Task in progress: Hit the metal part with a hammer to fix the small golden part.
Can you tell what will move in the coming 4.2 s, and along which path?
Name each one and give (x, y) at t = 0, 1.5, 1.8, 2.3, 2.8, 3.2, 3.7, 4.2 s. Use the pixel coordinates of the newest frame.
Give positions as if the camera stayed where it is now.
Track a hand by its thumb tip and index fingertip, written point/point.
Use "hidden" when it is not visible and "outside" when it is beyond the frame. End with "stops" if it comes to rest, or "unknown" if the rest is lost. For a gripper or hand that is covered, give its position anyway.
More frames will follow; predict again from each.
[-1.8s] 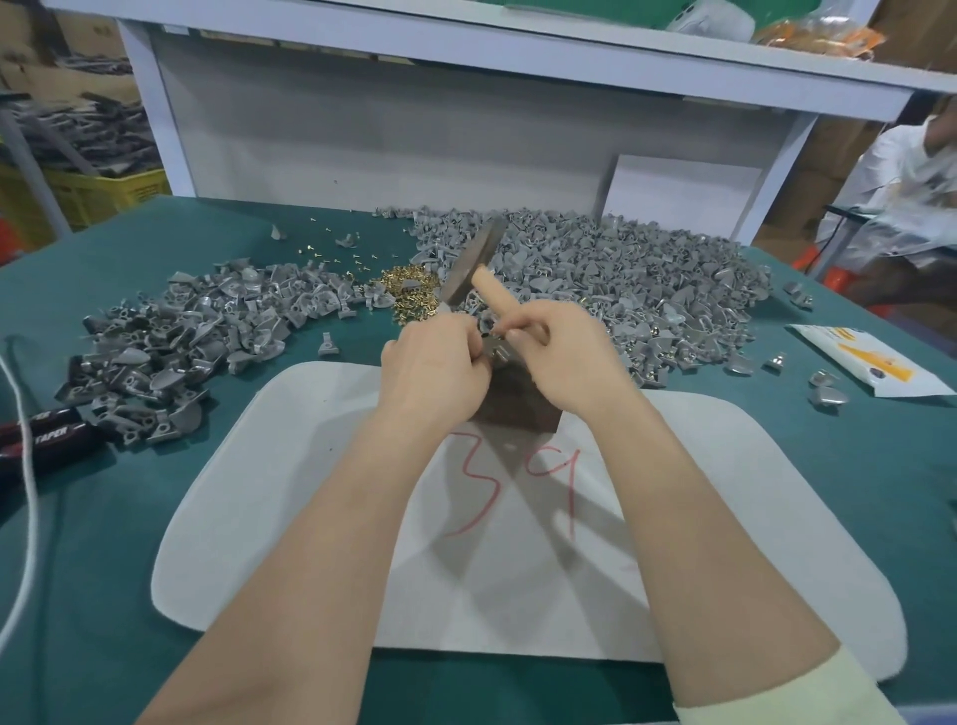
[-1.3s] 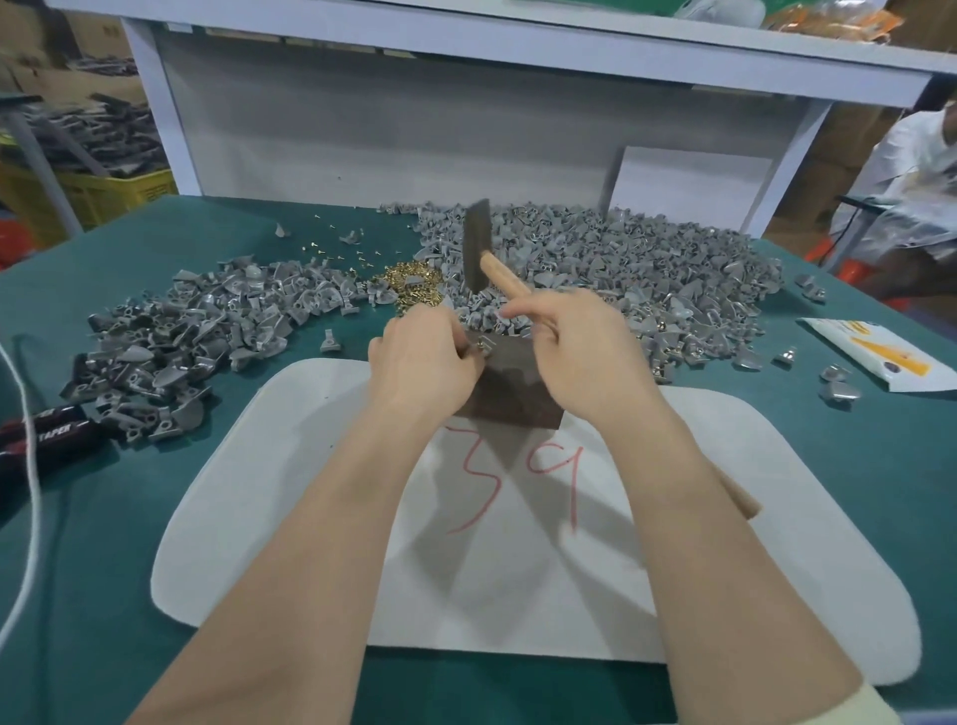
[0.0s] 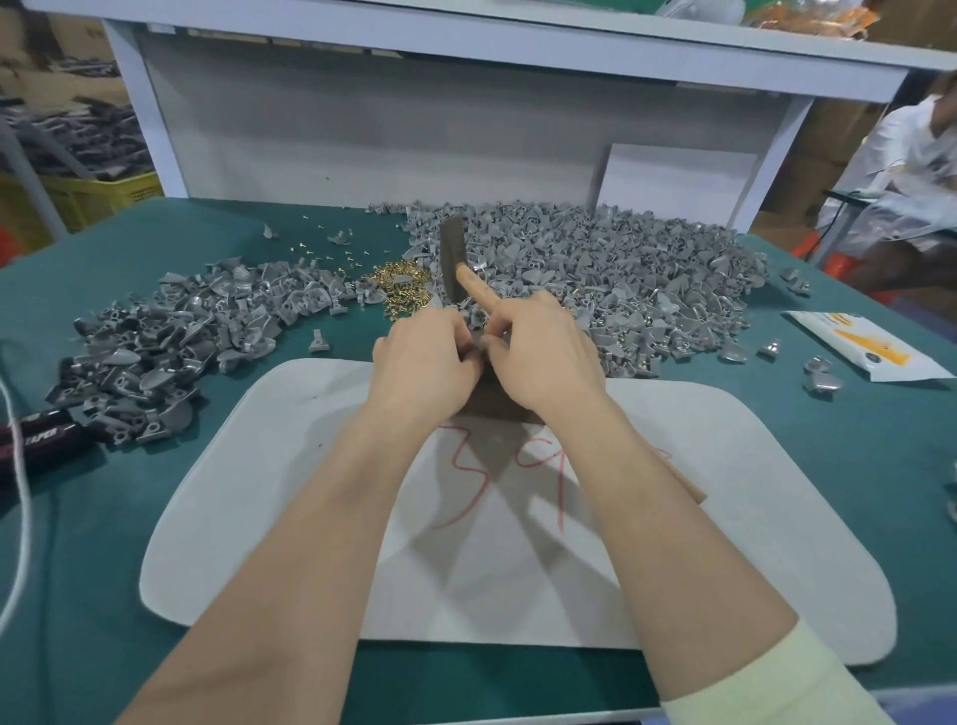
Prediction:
hammer with wooden handle: (473, 284) (469, 291) (465, 296) (465, 297) (514, 266) (480, 283) (467, 290) (465, 293)
left hand: (478, 349)/(474, 351) (478, 350)/(474, 353) (477, 350)/(472, 352) (477, 349)/(470, 354) (453, 340)/(447, 348) (467, 346)/(469, 349) stops
right hand: (484, 328)/(472, 308) (488, 335)/(470, 336) (488, 335)/(477, 342) (488, 339)/(470, 344) (544, 305)/(525, 253) (489, 333)/(479, 328) (484, 326)/(475, 329) (490, 330)/(464, 308)

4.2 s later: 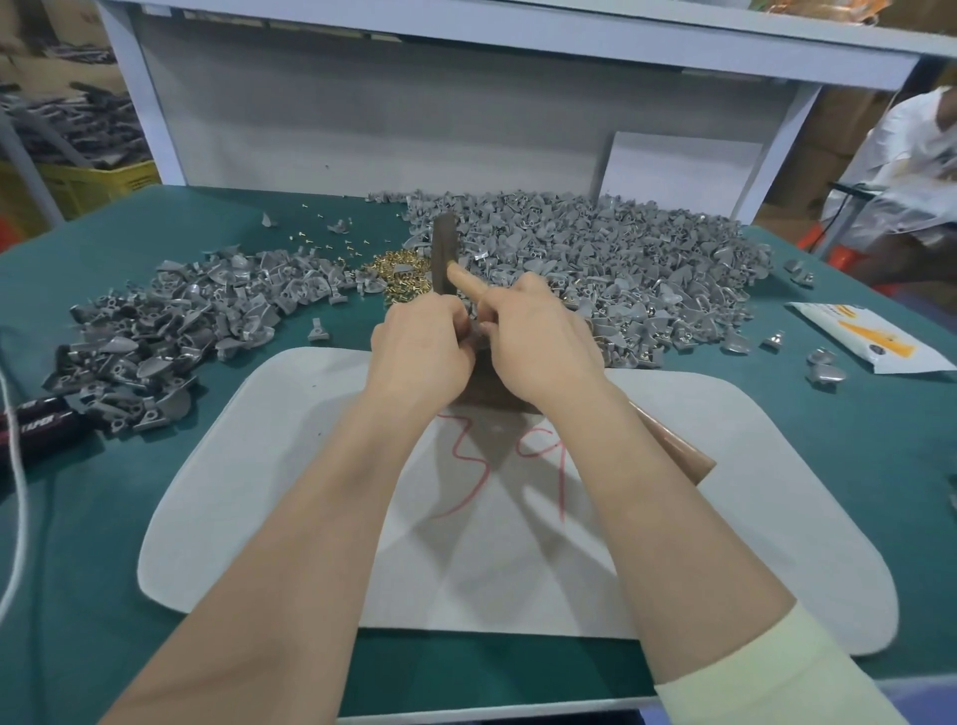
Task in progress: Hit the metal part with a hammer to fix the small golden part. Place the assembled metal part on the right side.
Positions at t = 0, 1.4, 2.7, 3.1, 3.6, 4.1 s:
hammer with wooden handle: (467, 281) (508, 247) (494, 289) (498, 285) (509, 323) (479, 309)
small grey metal part: (477, 335) (454, 329) (452, 333) (451, 331) (450, 299) (464, 282)
left hand: (471, 331)/(467, 336) (440, 325)/(440, 340) (442, 330)/(440, 340) (440, 328)/(437, 339) (448, 291)/(443, 295) (442, 277)/(440, 258)
right hand: (491, 319)/(465, 297) (548, 289)/(519, 242) (532, 317)/(498, 276) (537, 311)/(508, 267) (525, 327)/(510, 327) (470, 267)/(459, 274)

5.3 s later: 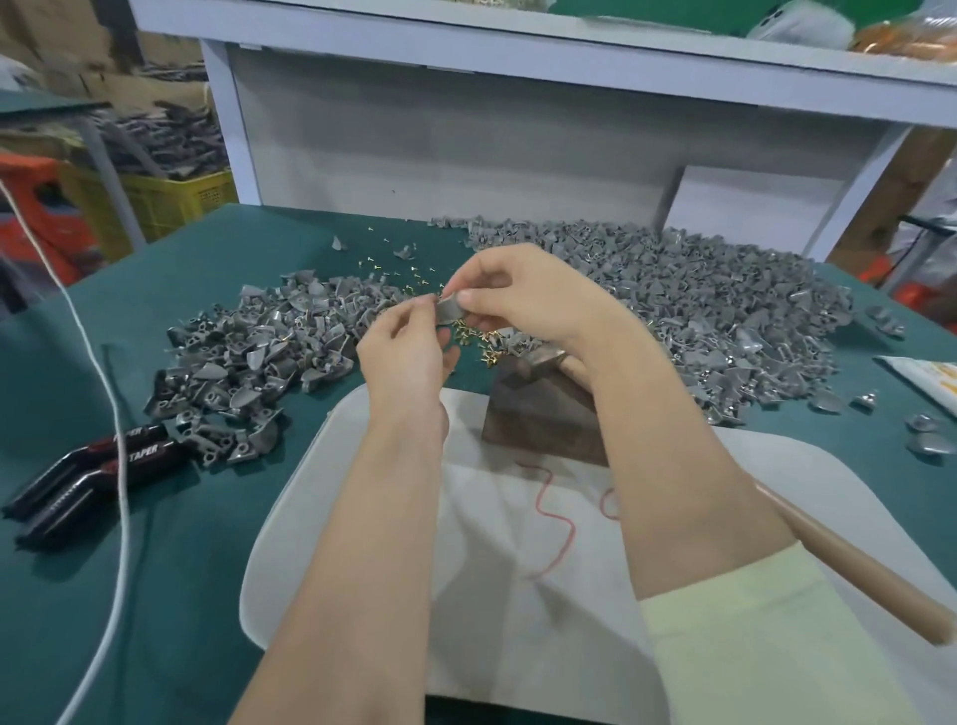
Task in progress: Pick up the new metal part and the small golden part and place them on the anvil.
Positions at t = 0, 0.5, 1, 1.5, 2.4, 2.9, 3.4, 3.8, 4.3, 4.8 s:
small grey metal part: (449, 309) (381, 299) (391, 285) (566, 380) (567, 396) stops
tiny golden pin: hidden hidden hidden (605, 351) (565, 382) (569, 387) (568, 385) (570, 388) (569, 377) (567, 365)
left hand: (419, 295)/(436, 297) (400, 303)/(382, 295) (402, 281)/(399, 276) (591, 376)/(583, 375) (557, 385)/(561, 384) (561, 388)/(563, 388) (570, 385)/(556, 387) stops
right hand: (461, 298)/(447, 299) (451, 350)/(442, 340) (444, 315)/(445, 323) (614, 353)/(610, 355) (567, 379)/(561, 383) (574, 378)/(569, 381) (568, 376)/(567, 378) (575, 377)/(569, 381) (584, 369)/(566, 372) (587, 371)/(570, 369)

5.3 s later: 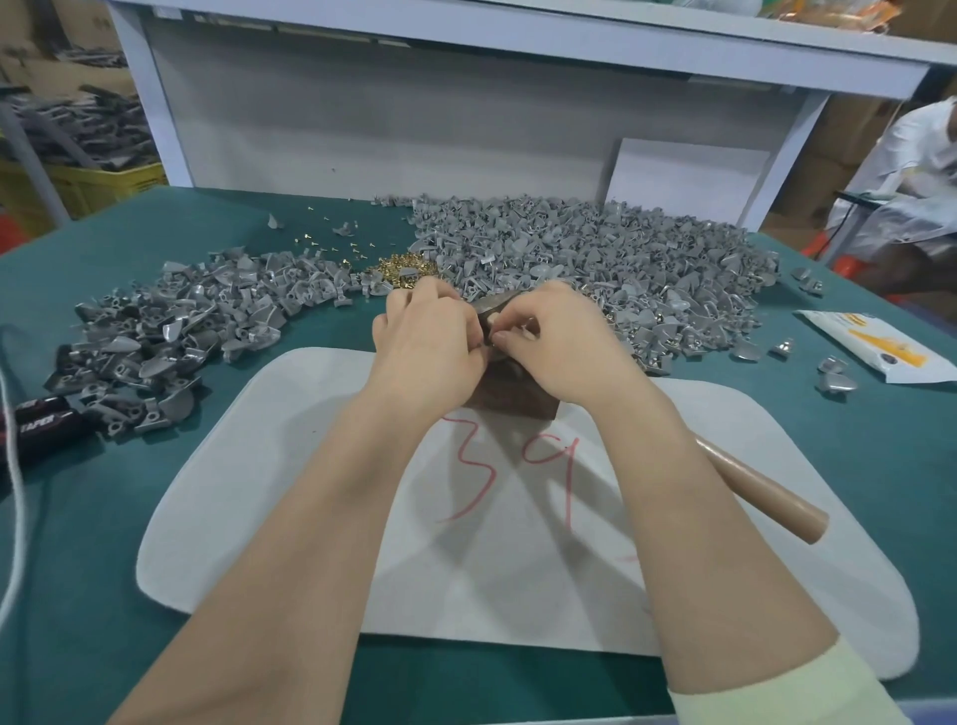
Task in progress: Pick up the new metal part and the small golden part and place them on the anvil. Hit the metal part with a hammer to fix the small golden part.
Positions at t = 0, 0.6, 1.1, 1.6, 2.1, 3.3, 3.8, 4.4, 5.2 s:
hammer with wooden handle: (492, 309) (492, 309) (492, 309) (492, 309) (492, 309) (492, 309) (532, 310) (497, 292) (500, 290)
small grey metal part: (493, 351) (493, 351) (494, 352) (498, 347) (495, 353) (498, 348) (464, 340) (452, 337) (453, 333)
left hand: (492, 337)/(483, 339) (487, 336)/(480, 339) (491, 336)/(481, 340) (489, 335)/(481, 339) (487, 338)/(480, 342) (488, 338)/(479, 342) (449, 327)/(440, 332) (448, 323)/(431, 333) (446, 324)/(431, 340)
right hand: (493, 330)/(485, 331) (491, 328)/(490, 335) (499, 327)/(486, 331) (502, 328)/(489, 326) (493, 331)/(488, 333) (508, 317)/(497, 320) (549, 336)/(569, 356) (539, 321)/(500, 265) (546, 318)/(506, 261)

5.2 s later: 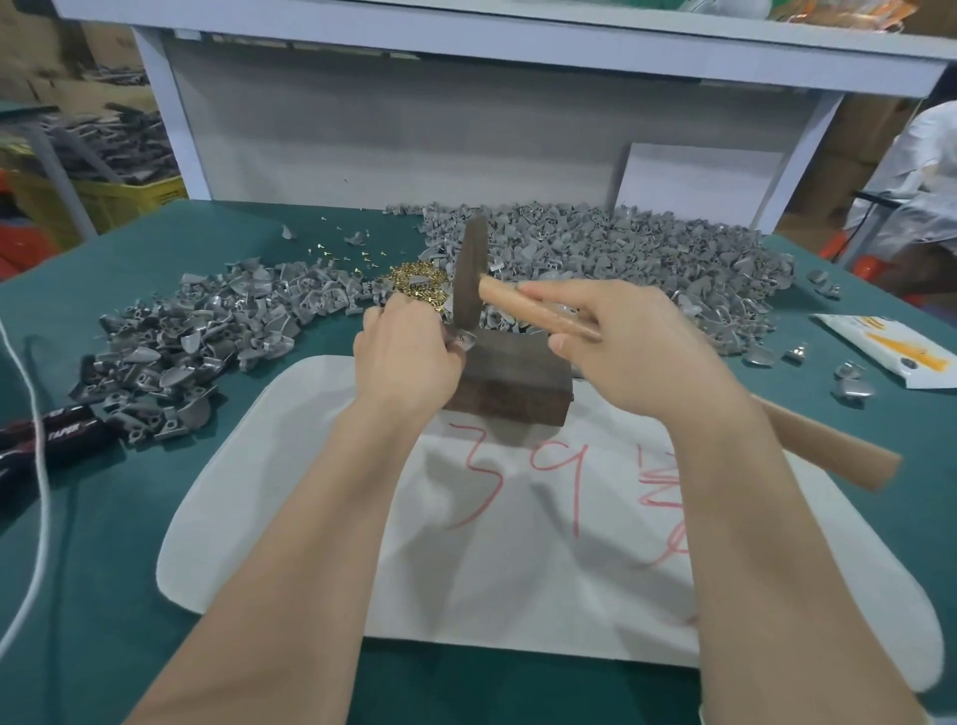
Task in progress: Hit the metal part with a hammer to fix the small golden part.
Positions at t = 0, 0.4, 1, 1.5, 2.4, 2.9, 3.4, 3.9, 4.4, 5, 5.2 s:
hammer with wooden handle: (507, 299) (509, 301) (494, 278) (486, 284) (492, 280) (487, 283) (491, 283) (488, 287) (514, 276) (491, 276) (487, 276)
small grey metal part: (462, 341) (461, 342) (488, 347) (490, 348) stops
left hand: (455, 332)/(440, 348) (451, 334)/(439, 349) (481, 345)/(478, 366) (481, 347)/(483, 358) (491, 346)/(486, 359) stops
right hand: (553, 326)/(513, 270) (556, 330)/(515, 275) (492, 334)/(496, 336) (499, 326)/(485, 303) (504, 331)/(487, 329) (494, 334)/(485, 335) (498, 334)/(492, 337) (502, 335)/(490, 335) (510, 334)/(501, 336) (502, 332)/(490, 324) (506, 332)/(489, 324)

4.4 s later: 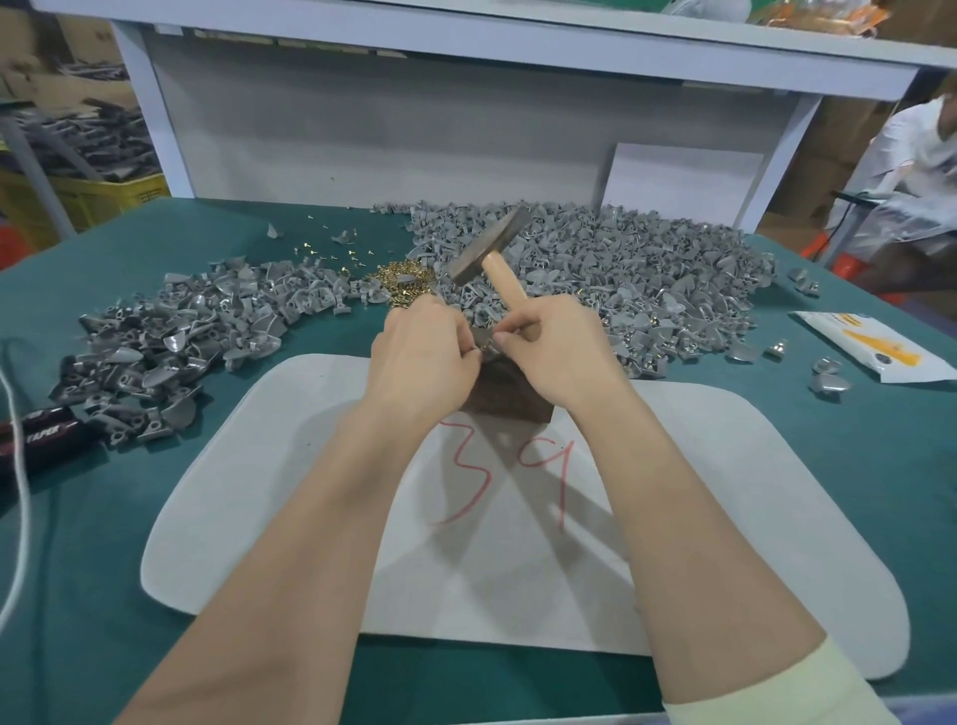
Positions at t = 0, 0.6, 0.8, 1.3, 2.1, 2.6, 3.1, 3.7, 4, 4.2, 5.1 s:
hammer with wooden handle: (501, 275) (478, 275) (474, 275) (482, 275) (487, 302) (486, 300) (509, 264) (491, 281) stops
small grey metal part: (489, 348) (483, 348) (483, 346) (483, 341) (450, 342) (450, 341) (450, 338) (483, 349) stops
left hand: (479, 341)/(473, 358) (478, 341)/(464, 358) (477, 341)/(468, 356) (472, 340)/(467, 354) (444, 333)/(432, 347) (440, 334)/(433, 350) (438, 336)/(429, 358) (481, 349)/(476, 358) (482, 346)/(477, 363) stops
right hand: (497, 332)/(488, 334) (490, 330)/(477, 322) (493, 330)/(476, 322) (494, 326)/(475, 318) (528, 317)/(499, 277) (526, 323)/(497, 281) (545, 296)/(524, 247) (486, 335)/(486, 335) (492, 328)/(480, 304) stops

